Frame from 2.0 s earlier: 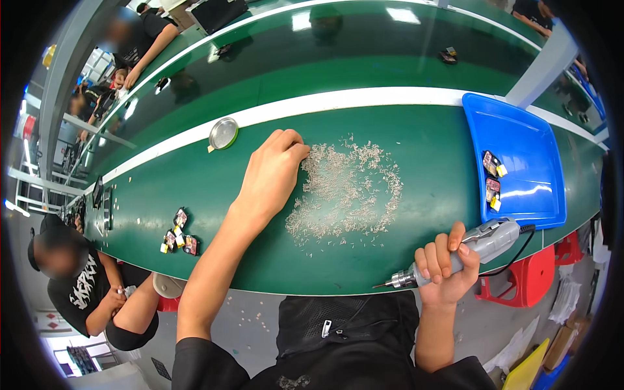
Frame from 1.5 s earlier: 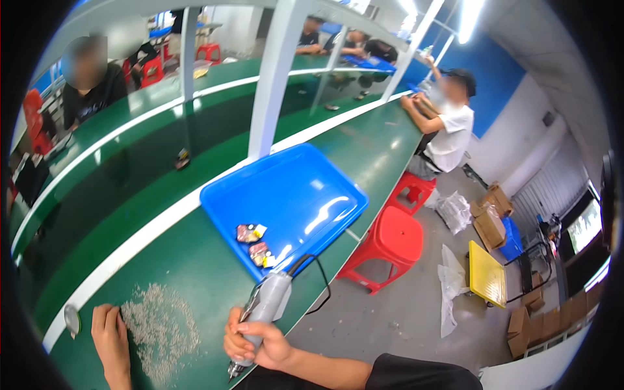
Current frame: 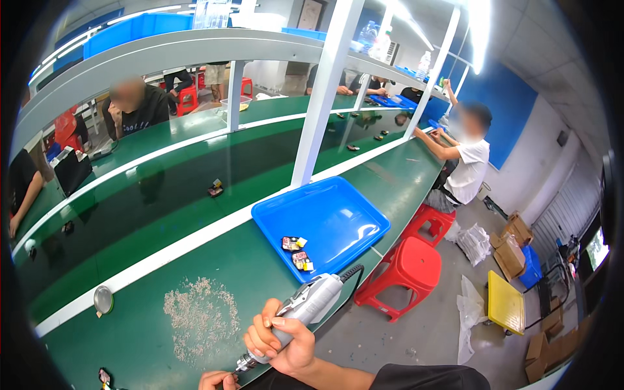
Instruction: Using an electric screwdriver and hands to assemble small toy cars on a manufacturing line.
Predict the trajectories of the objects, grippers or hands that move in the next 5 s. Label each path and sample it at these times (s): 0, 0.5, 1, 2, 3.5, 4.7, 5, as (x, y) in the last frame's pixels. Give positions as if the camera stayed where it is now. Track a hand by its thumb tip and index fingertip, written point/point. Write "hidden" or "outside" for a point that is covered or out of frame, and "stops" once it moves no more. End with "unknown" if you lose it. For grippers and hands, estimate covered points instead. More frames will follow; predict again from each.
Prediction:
grey electric screwdriver: (297, 314) (295, 313) (302, 315) (305, 298) (298, 308) (219, 382) (221, 368)
toy car chassis with yellow-taped battery: (215, 187) (215, 187) (215, 187) (215, 187) (160, 379) (200, 387) (206, 386)
left hand: (229, 374)/(230, 374) (230, 373)/(234, 373) (250, 365)/(249, 367) (198, 344)/(189, 340) outside/(163, 377) outside/(192, 389) outside
right hand: (279, 318)/(271, 325) (281, 315)/(276, 319) (297, 300)/(292, 305) (305, 283)/(298, 287) (300, 290)/(297, 293) (214, 381)/(218, 382) (213, 353)/(217, 356)

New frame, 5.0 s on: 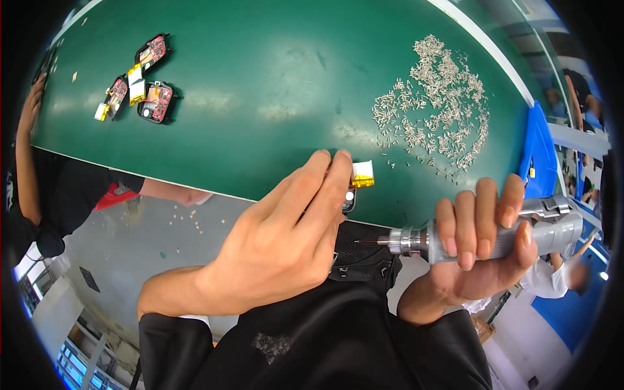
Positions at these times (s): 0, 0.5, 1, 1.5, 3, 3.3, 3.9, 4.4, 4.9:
grey electric screwdriver: (487, 237) (448, 239) (437, 239) (502, 216) (538, 211) (527, 231) (506, 227) stops
toy car chassis with yellow-taped battery: (351, 185) (348, 187) (349, 188) (351, 191) (360, 209) hidden hidden hidden hidden
left hand: (312, 218)/(331, 179) (313, 214)/(332, 177) (320, 210)/(318, 185) (317, 210)/(331, 179) (318, 205)/(335, 169) (186, 69)/(197, 17) (391, 46)/(400, 41) (381, 36)/(395, 32) (379, 201)/(389, 195)
right hand: (531, 232)/(508, 223) (414, 246)/(393, 235) (403, 251)/(379, 241) (567, 224)/(542, 211) (532, 210)/(512, 199) (530, 229)/(521, 225) (506, 224)/(499, 223) (508, 224)/(500, 223) (533, 221)/(528, 221)

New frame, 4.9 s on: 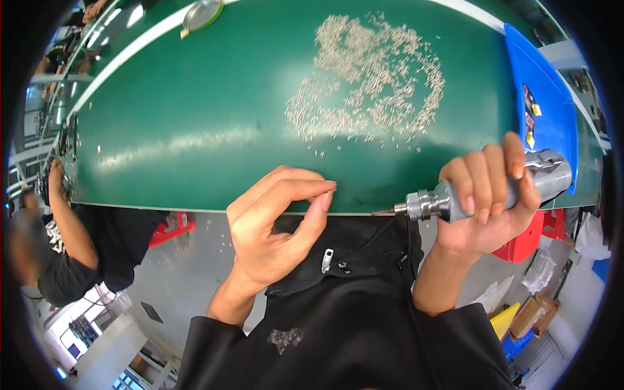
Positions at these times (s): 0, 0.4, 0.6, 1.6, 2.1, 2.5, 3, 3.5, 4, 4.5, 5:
grey electric screwdriver: (492, 189) (461, 196) (451, 195) (462, 189) (508, 179) (525, 198) (520, 193) (522, 196) (523, 199) (429, 213) (334, 218)
black toy car chassis with red circuit board: hidden hidden hidden hidden (522, 25) (522, 25) (509, 18) (478, 19) (363, 51) (249, 176) (254, 176)
tiny silver screw: (331, 192) (331, 215) (324, 214) (346, 214) (368, 196) (443, 194) hidden hidden hidden (301, 254) hidden
left hand: (319, 192)/(323, 185) (320, 210)/(325, 210) (313, 213)/(320, 213) (339, 212)/(334, 206) (345, 206)/(321, 175) (472, 33)/(474, 31) (506, 29)/(497, 7) (492, 17)/(494, 7) (354, 77)/(357, 40) (253, 185)/(257, 157) (262, 195)/(260, 165)
right hand: (528, 169)/(517, 169) (531, 190)/(518, 170) (523, 188)/(510, 168) (523, 172)/(512, 165) (518, 172)/(509, 171) (526, 190)/(521, 189) (517, 185)/(511, 184) (527, 178)/(521, 175) (529, 178)/(523, 178) (431, 202)/(418, 200) (307, 221)/(305, 224)

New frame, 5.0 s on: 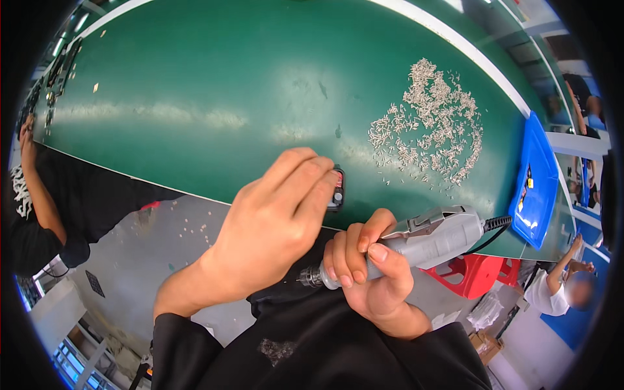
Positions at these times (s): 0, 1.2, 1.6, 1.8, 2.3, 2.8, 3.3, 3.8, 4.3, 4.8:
grey electric screwdriver: (405, 246) (465, 207) (459, 199) (448, 202) (512, 212) (502, 235) (504, 232) (503, 240) (492, 239) (492, 238)
black toy car chassis with red circuit board: (333, 188) (352, 212) (351, 213) (353, 215) (313, 204) (105, 87) stops
tiny silver screw: hidden hidden hidden hidden hidden hidden hidden (388, 206) (395, 235) (391, 236)
left hand: (310, 204)/(323, 173) (317, 234)/(338, 206) (320, 225)/(337, 203) (325, 228)/(341, 203) (289, 213)/(307, 189) (352, 105)/(371, 93) (364, 107)/(381, 100) (376, 203)/(383, 201) (392, 233)/(387, 233) (390, 231)/(381, 232)
right hand: (378, 245)/(369, 246) (528, 194)/(495, 185) (509, 183)/(480, 187) (486, 188)/(459, 198) (521, 210)/(502, 178) (514, 231)/(508, 223) (513, 231)/(506, 226) (523, 237)/(517, 231) (538, 240)/(532, 229) (537, 237)/(530, 227)

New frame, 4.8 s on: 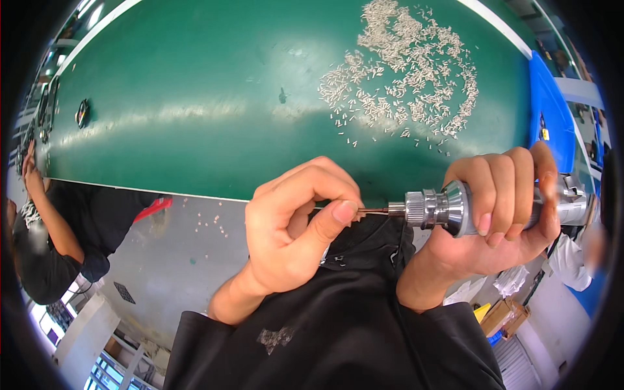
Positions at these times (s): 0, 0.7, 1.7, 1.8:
grey electric screwdriver: (497, 207) (532, 201) (524, 210) (524, 211)
tiny silver screw: (360, 210) (372, 214) (471, 202) (473, 201)
left hand: (356, 204)/(350, 206) (368, 211)/(364, 211) (522, 37)/(520, 27) (522, 37)/(521, 25)
right hand: (558, 206)/(549, 191) (534, 198)/(525, 195) (524, 205)/(522, 200) (523, 206)/(521, 201)

